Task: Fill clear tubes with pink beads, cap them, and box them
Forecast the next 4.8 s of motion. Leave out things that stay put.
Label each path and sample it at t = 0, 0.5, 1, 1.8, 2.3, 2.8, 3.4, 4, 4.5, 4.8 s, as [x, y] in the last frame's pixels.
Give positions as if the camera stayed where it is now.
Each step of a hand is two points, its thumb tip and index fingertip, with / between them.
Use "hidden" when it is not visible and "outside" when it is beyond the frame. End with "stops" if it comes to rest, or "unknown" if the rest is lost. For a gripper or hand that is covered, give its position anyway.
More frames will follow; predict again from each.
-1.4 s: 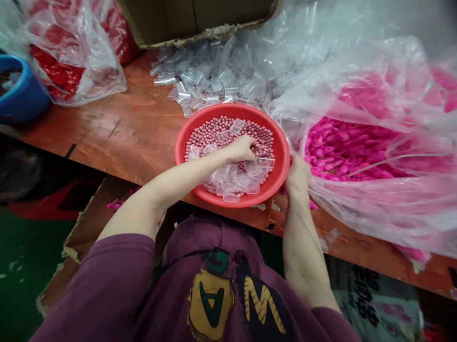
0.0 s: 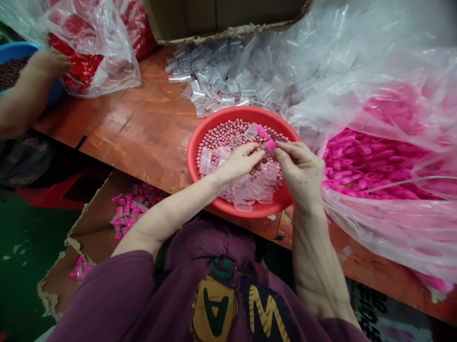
clear plastic tube: [261, 152] [269, 159] [264, 156] [266, 161] [262, 167] [209, 155] [160, 144] stops
pink plastic cap: [266, 139] [274, 148] [273, 145] [272, 151] [266, 159] [215, 151] [170, 144] stops
clear plastic tube: [252, 131] [252, 131] [252, 131] [252, 131] [252, 131] [256, 133] [260, 135] [270, 141] [277, 155] [274, 159]
pink plastic cap: hidden hidden hidden hidden hidden hidden hidden [305, 170] [319, 169] [311, 149]
left hand: [266, 150]/[268, 153] [276, 157]/[274, 163] [270, 147]/[269, 153] [275, 155]/[275, 163] [269, 158]/[268, 165] unknown
right hand: [274, 148]/[269, 143] [283, 142]/[270, 147] [248, 168]/[272, 135] [257, 166]/[268, 143] [250, 166]/[261, 155] [256, 134]/[244, 131] [279, 135]/[274, 135] [304, 173]/[297, 166] [322, 165]/[326, 158] [310, 157]/[303, 140]

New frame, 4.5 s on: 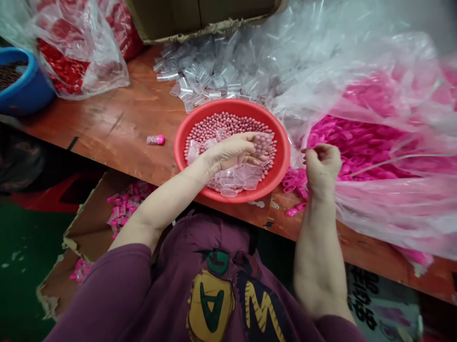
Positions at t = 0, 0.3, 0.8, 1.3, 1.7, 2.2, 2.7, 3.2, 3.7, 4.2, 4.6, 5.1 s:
clear plastic tube: [262, 143] [258, 147] [256, 152] [252, 149] [247, 146] [249, 156] [258, 162] [260, 158] [254, 141] [252, 148] [249, 147] [253, 146]
pink plastic cap: [305, 156] [292, 135] [273, 141] [262, 140] [257, 137] [244, 144] [242, 145] [248, 141] [264, 134] [258, 142] [255, 143] [261, 141]
left hand: [257, 155]/[275, 139] [263, 139]/[270, 143] [265, 142]/[264, 148] [259, 139]/[260, 144] [252, 136]/[253, 141] [249, 151]/[258, 151] [260, 160]/[261, 157] [269, 158]/[269, 153] [252, 153]/[261, 140] [252, 153]/[255, 149] [251, 153]/[250, 150] [255, 149]/[254, 146]
right hand: [307, 152]/[311, 145] [291, 142]/[285, 128] [270, 146]/[267, 133] [265, 143]/[264, 137] [262, 144]/[257, 137] [246, 147]/[244, 146] [257, 144]/[238, 149] [256, 146]/[249, 144] [269, 139]/[266, 132] [263, 143]/[258, 142] [261, 148]/[255, 143] [267, 145]/[261, 140]

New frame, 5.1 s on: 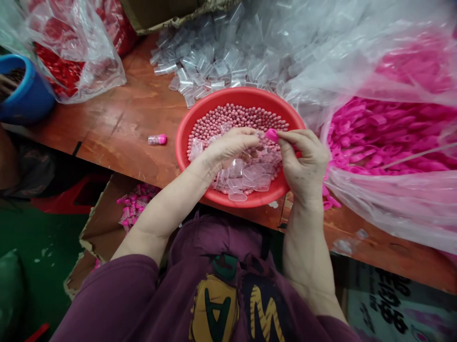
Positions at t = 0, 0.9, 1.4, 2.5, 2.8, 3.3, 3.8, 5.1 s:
clear plastic tube: [261, 141] [261, 140] [259, 137] [262, 139] [267, 143] [267, 144] [267, 147] [247, 149]
pink plastic cap: [271, 135] [279, 132] [270, 130] [273, 130] [278, 136] [278, 136] [276, 141] [257, 141]
left hand: [264, 145]/[263, 142] [259, 151]/[269, 136] [272, 138]/[267, 136] [286, 132]/[276, 133] [290, 138]/[283, 141] [281, 145]/[279, 140] [286, 149]/[281, 145] [257, 151]/[253, 138]
right hand: [279, 139]/[271, 134] [286, 135]/[278, 130] [277, 133]/[270, 130] [253, 153]/[272, 122] [261, 152]/[276, 130] [264, 150]/[279, 120] [262, 155]/[276, 130] [246, 161]/[254, 129]

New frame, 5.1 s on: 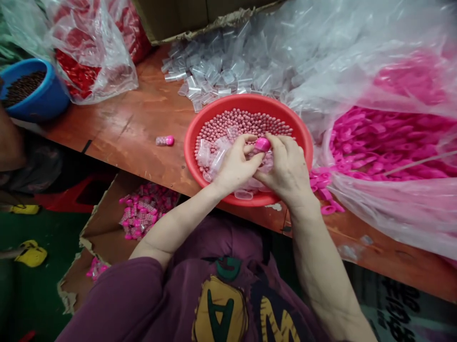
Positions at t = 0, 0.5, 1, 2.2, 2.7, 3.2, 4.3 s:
clear plastic tube: [254, 150] [253, 149] hidden [159, 150] stops
pink plastic cap: [262, 144] [261, 145] hidden [165, 144] stops
clear plastic tube: hidden hidden hidden hidden [280, 135] [275, 147] [265, 139]
pink plastic cap: hidden hidden hidden hidden hidden [316, 174] [286, 125]
right hand: [251, 163]/[260, 133] [250, 163]/[262, 131] [249, 137]/[244, 131] [339, 135]/[343, 132] [335, 193]/[333, 188] [310, 169]/[310, 166] [289, 127]/[298, 124]

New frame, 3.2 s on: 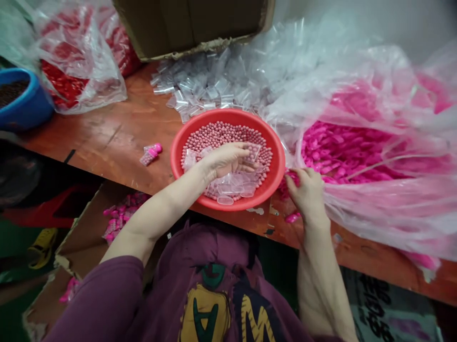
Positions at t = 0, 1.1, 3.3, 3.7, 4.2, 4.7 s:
clear plastic tube: [252, 154] [245, 148] [252, 161] [247, 149] [249, 151] [255, 153]
pink plastic cap: [291, 178] [262, 136] hidden [254, 137] [258, 139] [259, 141]
left hand: [252, 153]/[259, 148] [246, 133]/[248, 140] [262, 163]/[258, 161] [254, 140]/[254, 138] [256, 138]/[258, 143] [264, 146]/[262, 152]
right hand: [286, 174]/[287, 170] [262, 137]/[270, 134] unknown

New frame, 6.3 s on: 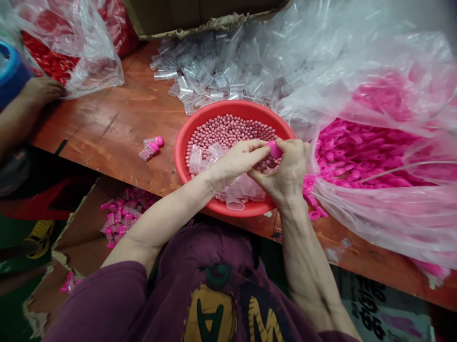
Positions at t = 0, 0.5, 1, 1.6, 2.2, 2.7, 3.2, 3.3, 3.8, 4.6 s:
clear plastic tube: [268, 161] [262, 146] [153, 147] [163, 151] stops
pink plastic cap: [274, 149] [266, 135] [161, 142] [166, 144] stops
clear plastic tube: hidden hidden hidden hidden [249, 137] [255, 137] [255, 138] [256, 136] [262, 135] [275, 134]
left hand: [283, 146]/[275, 154] [263, 128]/[274, 126] [154, 131]/[153, 123] [227, 142]/[232, 142] [244, 143]/[241, 136] [251, 145]/[253, 143] [256, 140]/[256, 145] [260, 138]/[257, 144] [260, 137]/[261, 141] [269, 138]/[270, 140]
right hand: [252, 161]/[269, 139] [245, 160]/[270, 127] [267, 144]/[265, 139] [260, 148]/[256, 145] [300, 137]/[293, 136] [310, 138]/[302, 137] [279, 139]/[280, 133] [279, 141]/[277, 136] [291, 138]/[288, 135] [308, 140]/[304, 135]

